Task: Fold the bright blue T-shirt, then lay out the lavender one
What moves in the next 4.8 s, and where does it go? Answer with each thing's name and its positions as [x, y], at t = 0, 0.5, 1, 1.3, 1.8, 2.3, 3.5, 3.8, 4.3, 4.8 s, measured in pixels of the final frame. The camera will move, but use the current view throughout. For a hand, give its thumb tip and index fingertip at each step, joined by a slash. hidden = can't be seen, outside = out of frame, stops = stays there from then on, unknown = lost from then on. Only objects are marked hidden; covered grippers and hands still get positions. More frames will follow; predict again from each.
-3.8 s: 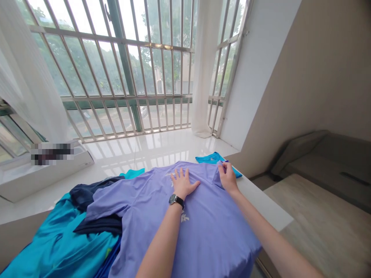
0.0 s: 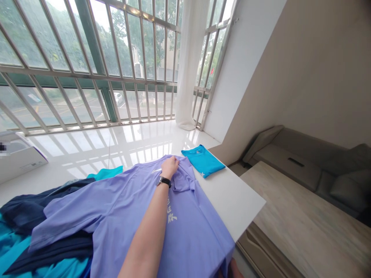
lavender T-shirt: [158, 222] [158, 222] [162, 234] [161, 243] [160, 225] [160, 229] [159, 218] stops
left hand: [178, 161]/[176, 162] [178, 161]/[176, 161] [180, 182]/[181, 176] [183, 199]/[184, 199] [180, 194]/[180, 192] [178, 194]/[176, 187] [178, 189]/[177, 182] [176, 189]/[178, 182] [179, 187]/[178, 180] [174, 186]/[175, 184]

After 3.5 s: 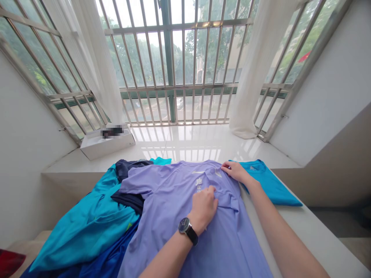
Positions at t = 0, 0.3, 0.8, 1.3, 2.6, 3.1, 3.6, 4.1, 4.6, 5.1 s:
lavender T-shirt: [191, 219] [191, 219] [191, 219] [191, 219] [188, 208] [189, 212] [190, 210] stops
left hand: [217, 200]/[216, 192] [214, 199]/[217, 192] [218, 199]/[218, 190] [212, 195]/[214, 193] [209, 169]/[208, 169] [207, 165]/[207, 165] [209, 168]/[207, 166] [210, 168]/[208, 168] stops
right hand: [222, 168]/[221, 170] [223, 167]/[223, 168] [223, 167]/[222, 168] [223, 167]/[223, 168] [229, 165]/[228, 168] [228, 197]/[223, 190] [210, 199]/[209, 196] [209, 198]/[207, 199] [204, 202]/[208, 204] [234, 168]/[228, 167]

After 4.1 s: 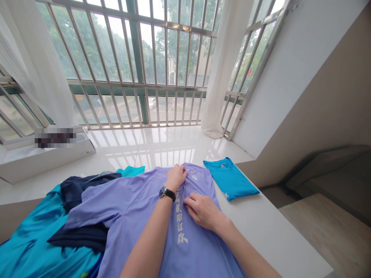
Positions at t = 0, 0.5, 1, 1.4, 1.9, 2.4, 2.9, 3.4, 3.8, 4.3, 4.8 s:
lavender T-shirt: [168, 222] [168, 223] [168, 221] [169, 222] [169, 222] [169, 223] [166, 237] [165, 250] [168, 255] [169, 241] [171, 239]
left hand: [187, 172]/[185, 172] [183, 172]/[186, 172] [185, 173]/[185, 174] [184, 173]/[186, 173] [181, 174]/[183, 175] [179, 172]/[180, 172] [137, 177]/[135, 176] [84, 208]/[79, 208] [164, 208]/[169, 190] [141, 188]/[150, 180] [146, 188]/[148, 183]
right hand: [188, 206]/[186, 207] [183, 211]/[187, 213] [208, 169]/[204, 169] [205, 171]/[204, 173] [202, 170]/[202, 172] [186, 179]/[184, 171] [186, 180]/[185, 171] [188, 178]/[188, 169] [169, 173]/[169, 172] [160, 195]/[155, 184] [158, 189]/[160, 189]

